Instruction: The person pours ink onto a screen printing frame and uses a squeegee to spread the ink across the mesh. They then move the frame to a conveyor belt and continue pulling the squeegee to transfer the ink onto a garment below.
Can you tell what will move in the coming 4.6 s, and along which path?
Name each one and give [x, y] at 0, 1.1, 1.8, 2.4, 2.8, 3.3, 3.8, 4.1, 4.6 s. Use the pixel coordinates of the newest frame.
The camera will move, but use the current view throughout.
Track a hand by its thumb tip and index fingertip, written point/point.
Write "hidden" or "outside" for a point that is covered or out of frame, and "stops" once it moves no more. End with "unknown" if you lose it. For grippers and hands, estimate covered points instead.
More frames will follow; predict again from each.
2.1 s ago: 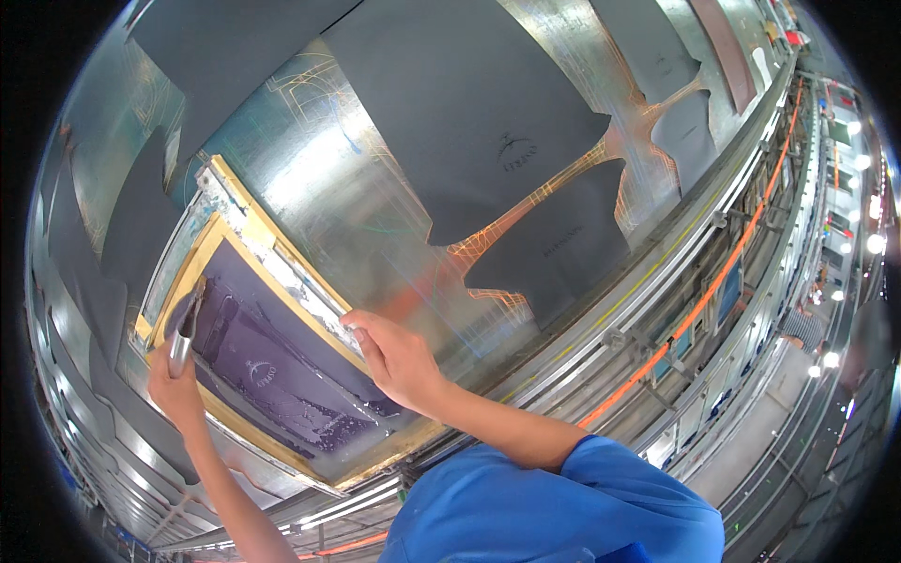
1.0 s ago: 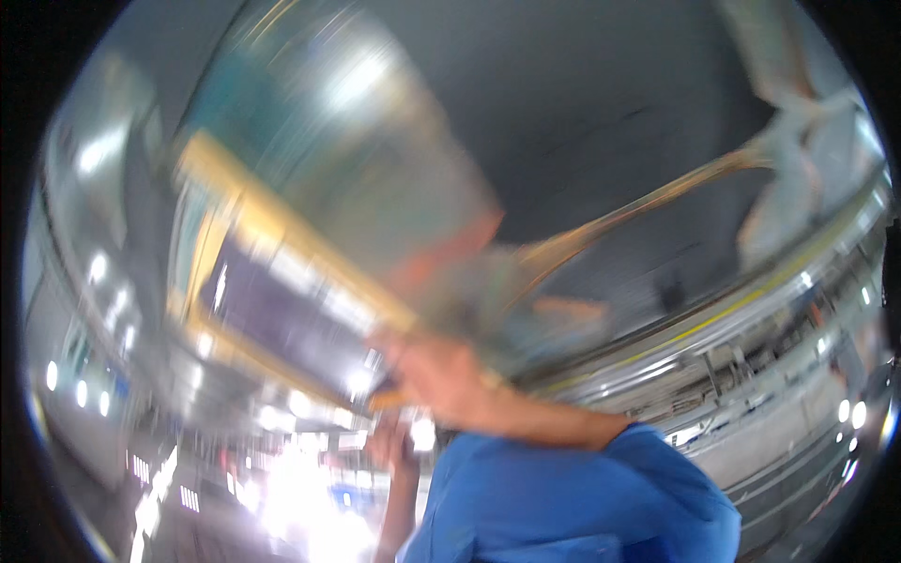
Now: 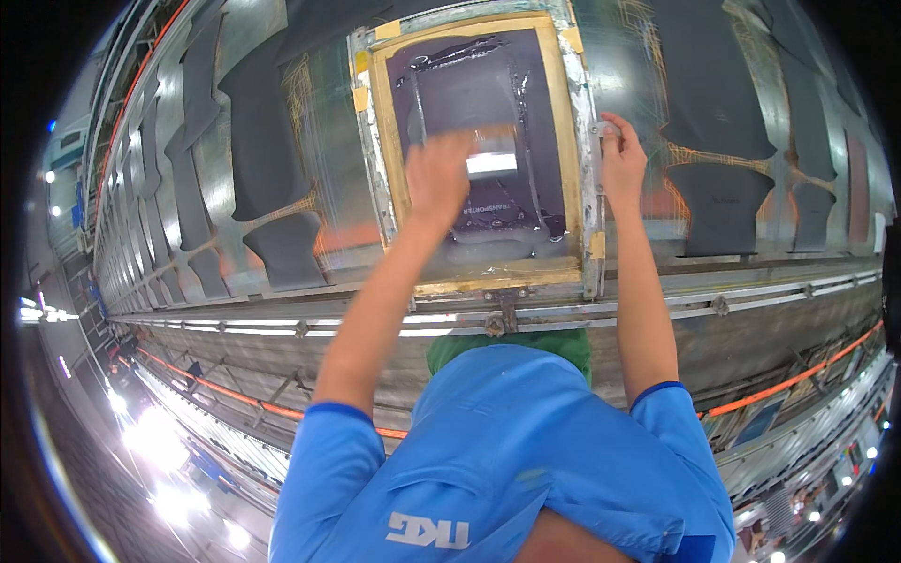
screen printing frame with purple mesh: [479, 148] [479, 140] [318, 177] [287, 201] stops
metal squeegee with orange blade: [479, 151] [496, 259] [344, 272] [299, 302] [278, 220] [286, 202] [265, 167] [286, 194] [268, 127]
left hand: [454, 159]/[471, 147] [486, 265]/[500, 255] [331, 278]/[340, 265] [297, 314]/[295, 301] [276, 231]/[277, 215] [274, 208]/[284, 202] [264, 179]/[263, 169] [273, 199]/[280, 193] [259, 136]/[263, 127]
right hand: [609, 129]/[605, 118] [608, 112]/[601, 104] [401, 133]/[399, 128] [346, 154]/[348, 146] [352, 161]/[356, 154] [353, 164]/[355, 157] stops

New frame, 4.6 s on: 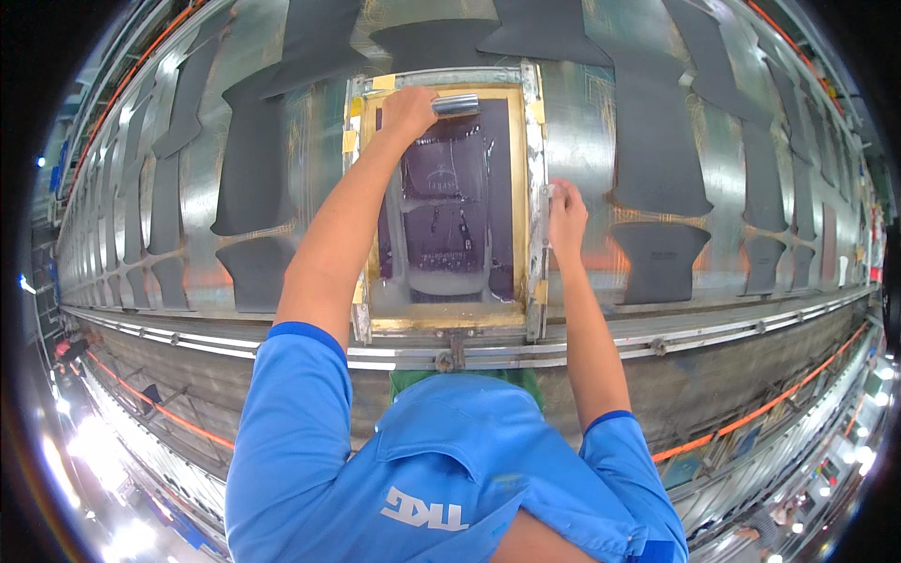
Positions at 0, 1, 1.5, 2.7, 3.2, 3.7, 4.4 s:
screen printing frame with purple mesh: [446, 197] [348, 195] [276, 218] stops
metal squeegee with orange blade: [445, 108] [375, 292] [259, 294] [271, 267] [269, 150] [272, 294] [273, 153]
left hand: [430, 113]/[434, 106] [371, 308]/[377, 286] [256, 314]/[253, 292] [261, 274]/[269, 265] [258, 162]/[261, 150] [263, 294]/[271, 288] [259, 161]/[266, 153]
right hand: [558, 189]/[553, 183] [455, 165]/[451, 159] [350, 189]/[349, 182] [350, 197]/[350, 191] stops

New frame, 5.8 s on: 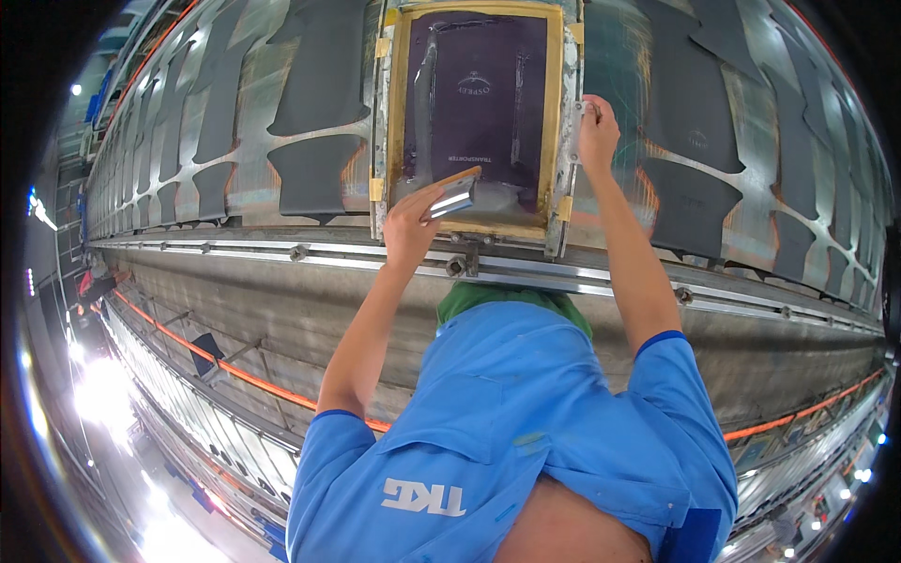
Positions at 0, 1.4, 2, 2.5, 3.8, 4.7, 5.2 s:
metal squeegee with orange blade: [446, 196] [464, 196] [480, 90] [486, 33] [464, 197] [472, 52] [460, 175]
left hand: [434, 219]/[441, 192] [449, 196]/[468, 188] [459, 91]/[475, 86] [472, 37]/[476, 30] [448, 212]/[463, 193] [457, 61]/[465, 54] [441, 176]/[460, 167]

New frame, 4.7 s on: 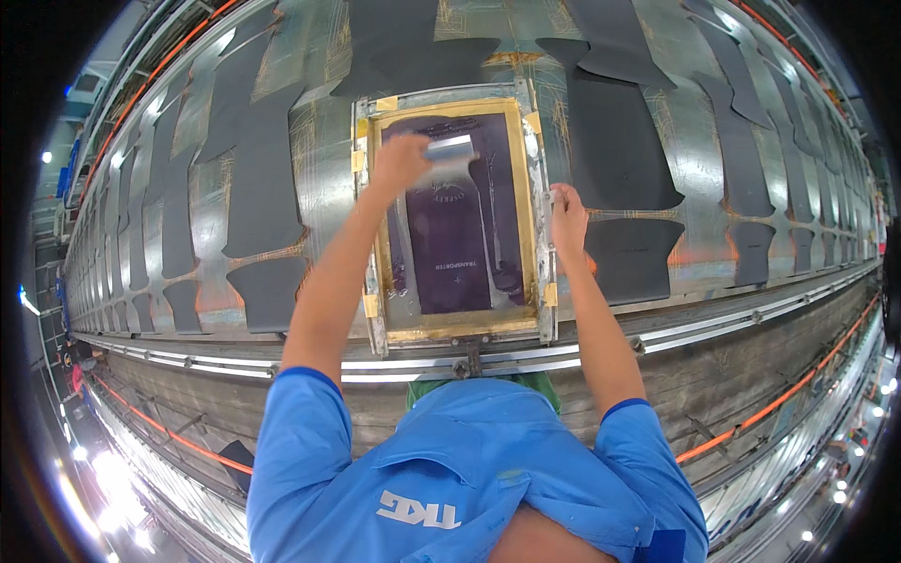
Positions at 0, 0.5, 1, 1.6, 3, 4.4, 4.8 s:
metal squeegee with orange blade: [438, 151] [453, 283] [436, 152] [440, 127] [477, 309] [451, 208] [446, 226]
left hand: [426, 164]/[431, 154] [435, 286]/[452, 275] [430, 162]/[430, 152] [429, 140]/[425, 132] [463, 322]/[478, 303] [433, 214]/[447, 204] [437, 239]/[439, 225]

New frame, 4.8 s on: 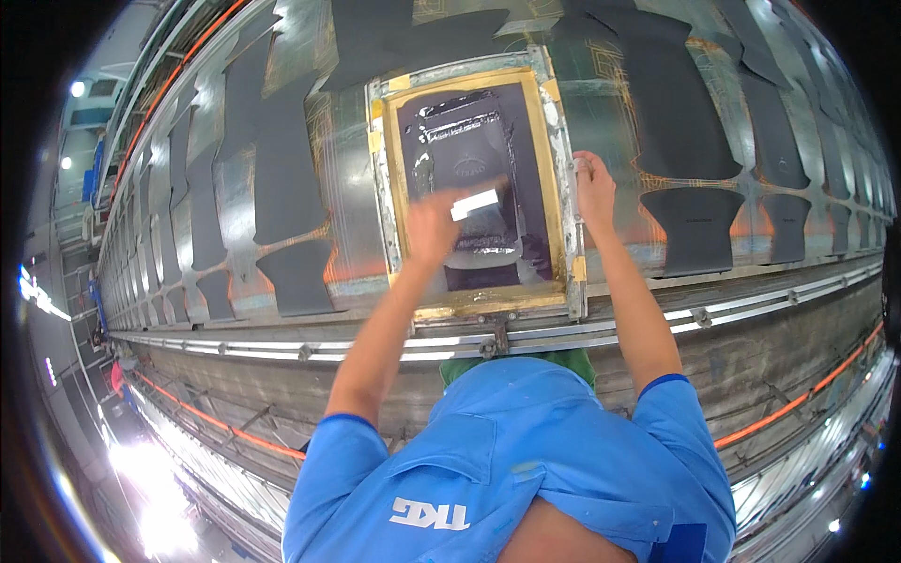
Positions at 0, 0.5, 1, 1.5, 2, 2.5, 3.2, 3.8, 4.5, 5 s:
metal squeegee with orange blade: [469, 203] [475, 211] [464, 109] [487, 291] [518, 292] [460, 300] [450, 199] [466, 278] [458, 191] [444, 94]
left hand: [460, 217]/[461, 202] [458, 215]/[474, 201] [450, 120]/[449, 112] [476, 294]/[488, 283] [508, 311]/[517, 286] [445, 325]/[454, 298] [434, 212]/[446, 190] [445, 284]/[464, 273] [434, 195]/[448, 183] [433, 106]/[427, 95]

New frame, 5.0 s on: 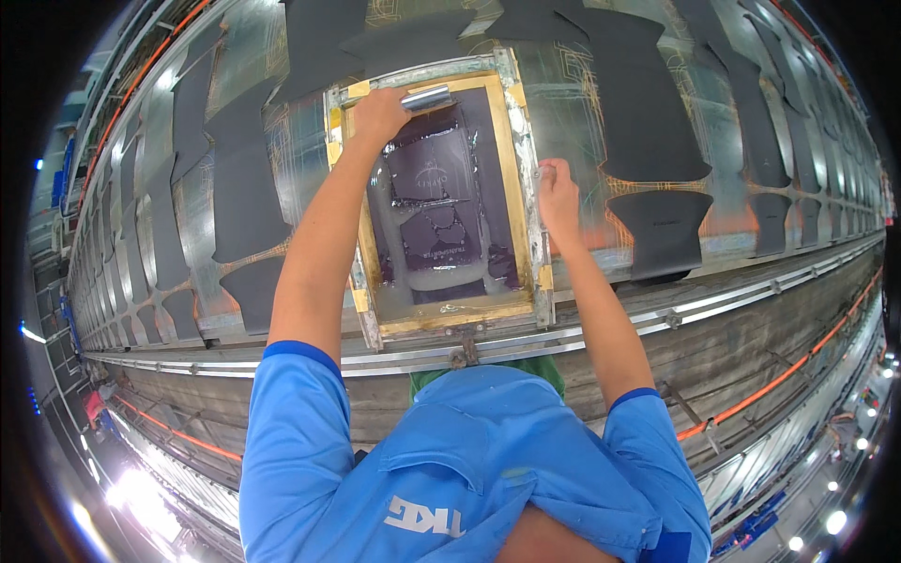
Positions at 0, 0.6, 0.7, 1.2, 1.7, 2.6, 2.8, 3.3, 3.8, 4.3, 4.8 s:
metal squeegee with orange blade: [418, 101] [455, 303] [457, 303] [474, 295] [438, 316] [429, 150] [440, 262] [413, 122] [420, 164] [421, 162] [417, 310]
left hand: [408, 113]/[402, 102] [444, 307]/[455, 295] [447, 309]/[455, 292] [466, 311]/[477, 289] [426, 338]/[435, 315] [414, 161]/[423, 147] [421, 267]/[439, 255] [402, 134]/[396, 126] [403, 175]/[407, 162] [408, 173]/[403, 163] [406, 323]/[404, 317]
right hand: [548, 170]/[545, 163] [548, 154]/[543, 148] [556, 147]/[552, 140] [549, 164]/[544, 157] [547, 165]/[544, 158] [548, 165]/[543, 161] [551, 161]/[547, 155] [544, 168]/[541, 164] [549, 168]/[546, 164] [547, 168]/[543, 163] [544, 157]/[540, 151]

